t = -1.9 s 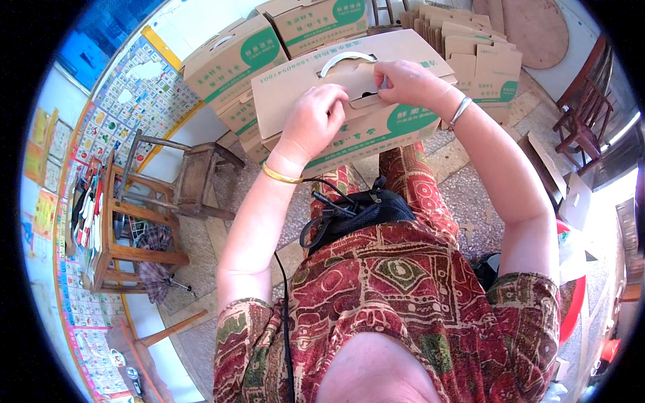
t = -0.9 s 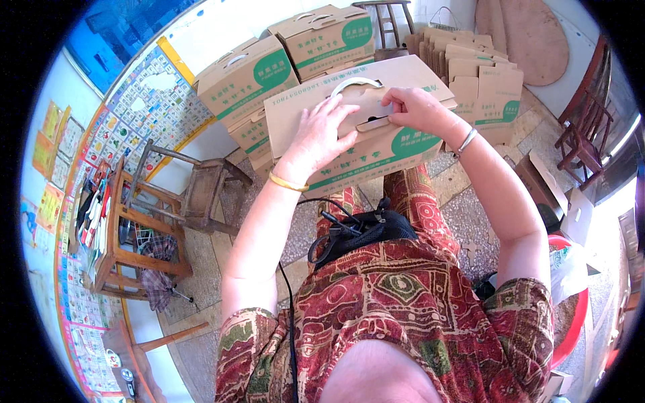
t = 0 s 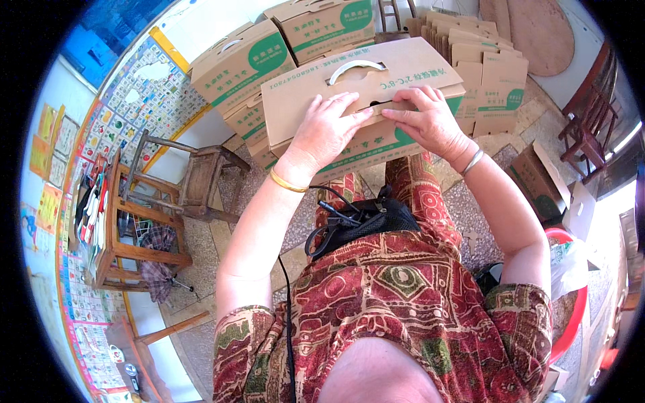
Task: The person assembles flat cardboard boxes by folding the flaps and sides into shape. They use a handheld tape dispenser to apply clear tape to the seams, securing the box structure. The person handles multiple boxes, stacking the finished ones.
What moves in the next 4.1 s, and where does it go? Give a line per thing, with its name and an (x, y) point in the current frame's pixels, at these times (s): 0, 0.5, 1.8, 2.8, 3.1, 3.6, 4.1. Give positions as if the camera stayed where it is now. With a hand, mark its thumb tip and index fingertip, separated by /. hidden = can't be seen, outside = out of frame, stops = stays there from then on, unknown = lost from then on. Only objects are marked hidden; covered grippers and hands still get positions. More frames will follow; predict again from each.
brown cardboard box with green print and white handle: (361, 106) (359, 106) (366, 105) (386, 64) (389, 82) (372, 119) (367, 129)
left hand: (358, 130)/(370, 110) (366, 138)/(375, 117) (308, 148)/(268, 116) (325, 104)/(284, 63) (338, 123)/(316, 98) (320, 144)/(309, 133) (314, 149)/(311, 144)
right hand: (404, 126)/(389, 112) (403, 127)/(399, 117) (468, 90)/(468, 76) (507, 91)/(497, 87) (487, 90)/(484, 82) (443, 124)/(441, 114) (433, 129)/(434, 123)

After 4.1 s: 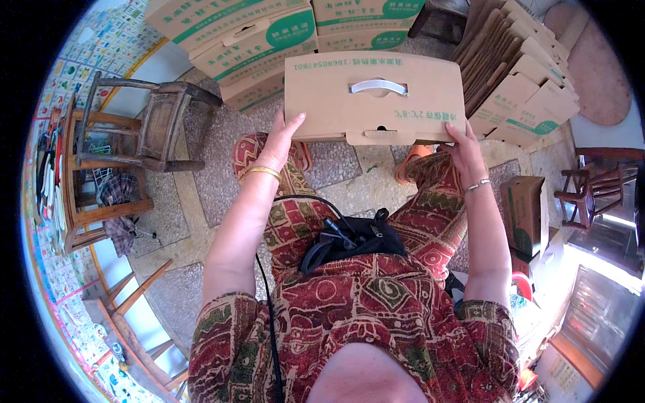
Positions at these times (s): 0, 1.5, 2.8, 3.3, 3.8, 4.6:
brown cardboard box with green print and white handle: (375, 99) (385, 92) (392, 104) (388, 127) (402, 57) hidden
left hand: (304, 113)/(299, 99) (294, 111)/(302, 94) (333, 93)/(325, 98) (324, 122)/(313, 125) (307, 64)/(294, 70) unknown
right hand: (450, 123)/(451, 112) (460, 130)/(463, 111) (459, 139)/(465, 136) (455, 154)/(459, 147) (506, 99)/(500, 94) unknown

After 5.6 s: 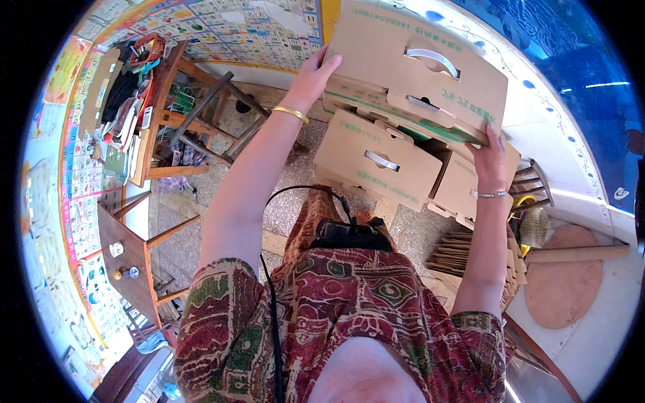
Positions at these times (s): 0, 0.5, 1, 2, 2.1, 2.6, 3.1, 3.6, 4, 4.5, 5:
brown cardboard box with green print and white handle: (418, 76) (401, 69) (405, 72) (405, 70) (405, 70) (404, 69) (403, 77) (407, 80) (401, 79) (398, 80) (402, 72)
brown cardboard box with green print and white handle: (378, 161) (378, 161) (378, 161) (378, 161) (378, 161) (378, 161) (378, 161) (372, 161) (373, 164) (381, 169) (407, 183)
left hand: (341, 56)/(335, 47) (334, 59)/(330, 48) (326, 51)/(320, 45) (373, 91)/(375, 79) (379, 92)/(379, 80) (393, 97)/(398, 86) (389, 87)/(391, 80) (384, 85)/(391, 79) (386, 85)/(394, 81) (386, 87)/(397, 83) (390, 90)/(399, 79)
right hand: (491, 127)/(488, 119) (470, 119)/(472, 115) (477, 116)/(482, 120) (426, 127)/(437, 106) (426, 123)/(438, 104) (425, 120)/(439, 105) (432, 132)/(438, 121) (381, 172)/(383, 163) (375, 165)/(376, 164) (383, 174)/(388, 172) (416, 205)/(426, 213)

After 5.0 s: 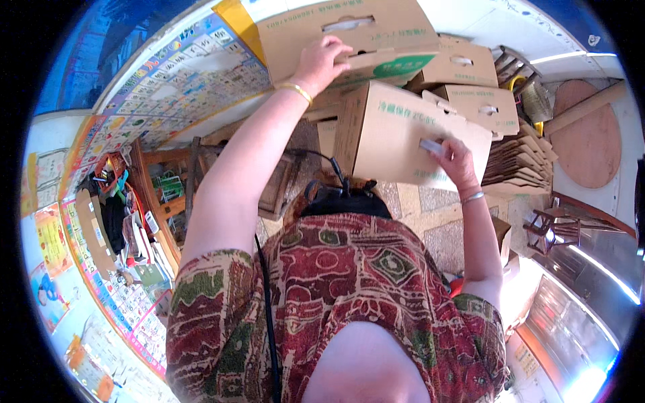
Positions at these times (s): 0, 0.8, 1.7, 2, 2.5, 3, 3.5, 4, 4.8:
brown cardboard box with green print and white handle: (348, 42) (350, 40) (356, 53) (362, 51) (357, 50) (357, 50) (386, 103) (374, 126) (358, 127)
brown cardboard box with green print and white handle: (413, 136) (426, 159) (455, 178) (464, 182) (457, 183) (447, 187) (464, 191) (467, 201) (460, 210)
left hand: (347, 65)/(349, 51) (350, 62)/(357, 25) (350, 58)/(342, 31) (348, 63)/(339, 33) (345, 70)/(333, 40) (353, 78)/(347, 45) (372, 136)/(370, 97) (368, 156)/(367, 125) (355, 151)/(350, 124)
right hand: (432, 152)/(445, 153) (470, 194)/(478, 195) (481, 215)/(487, 219) (474, 213)/(479, 217) (468, 210)/(473, 214) (468, 209)/(473, 215) (485, 212)/(490, 217) (489, 219)/(492, 227) (483, 229)/(485, 237)

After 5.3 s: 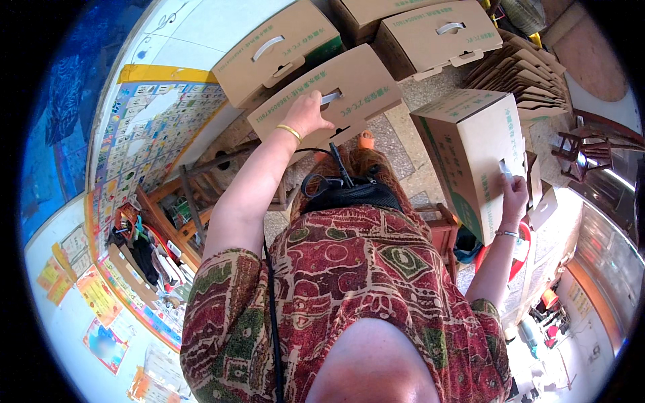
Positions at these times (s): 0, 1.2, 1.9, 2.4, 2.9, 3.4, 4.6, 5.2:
brown cardboard box with green print and white handle: (326, 101) (325, 100) (328, 110) (314, 125) (305, 144) (298, 166) (294, 194) (299, 174)
brown cardboard box with green print and white handle: (472, 156) (474, 147) (477, 145) (455, 65) (291, 38) (285, 54) (259, 46) (259, 46)
brown cardboard box with green print and white handle: (351, 110) (351, 110) (351, 110) (351, 110) (351, 110) (351, 110) (389, 115) (419, 153)
left hand: (330, 126)/(317, 103) (329, 122)/(319, 102) (336, 136)/(321, 115) (328, 151)/(310, 133) (320, 170)/(300, 153) (313, 189)/(291, 178) (308, 225)/(283, 220) (310, 206)/(287, 191)
right hand: (503, 175)/(508, 184) (508, 175)/(516, 182) (514, 170)/(521, 176) (532, 89)/(544, 95) outside outside (391, 124)/(398, 117) (425, 166)/(438, 164)

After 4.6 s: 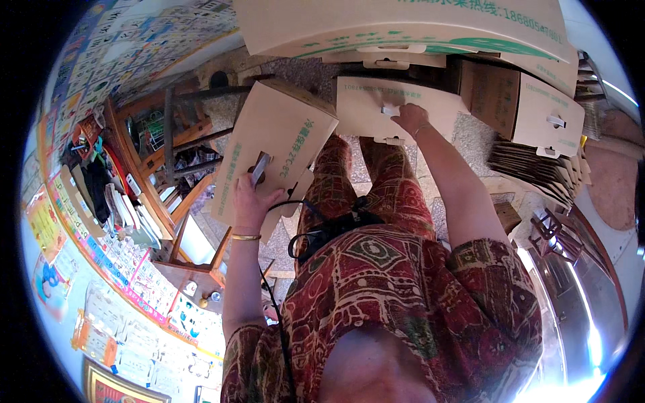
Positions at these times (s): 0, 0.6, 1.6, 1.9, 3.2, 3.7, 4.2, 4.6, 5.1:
brown cardboard box with green print and white handle: (274, 156) (286, 137) (352, 108) (348, 95) hidden hidden hidden hidden hidden
brown cardboard box with green print and white handle: (397, 111) (410, 159) (429, 205) (423, 201) (378, 125) (375, 105) (376, 106) (372, 104) (371, 102)
left hand: (278, 193)/(254, 181) (286, 174)/(268, 151) (349, 134)/(348, 109) (343, 118)/(344, 97) (328, 115)/(330, 102) (305, 108)/(304, 106) (318, 115)/(304, 89) (312, 108)/(304, 88) (305, 101)/(297, 83)
right hand: (393, 118)/(401, 113) (410, 172)/(423, 174) (438, 234)/(442, 244) (435, 235)/(440, 247) (415, 151)/(434, 155) (395, 119)/(407, 118) (378, 115)/(384, 109) (405, 115)/(415, 100) (434, 137)/(448, 133)

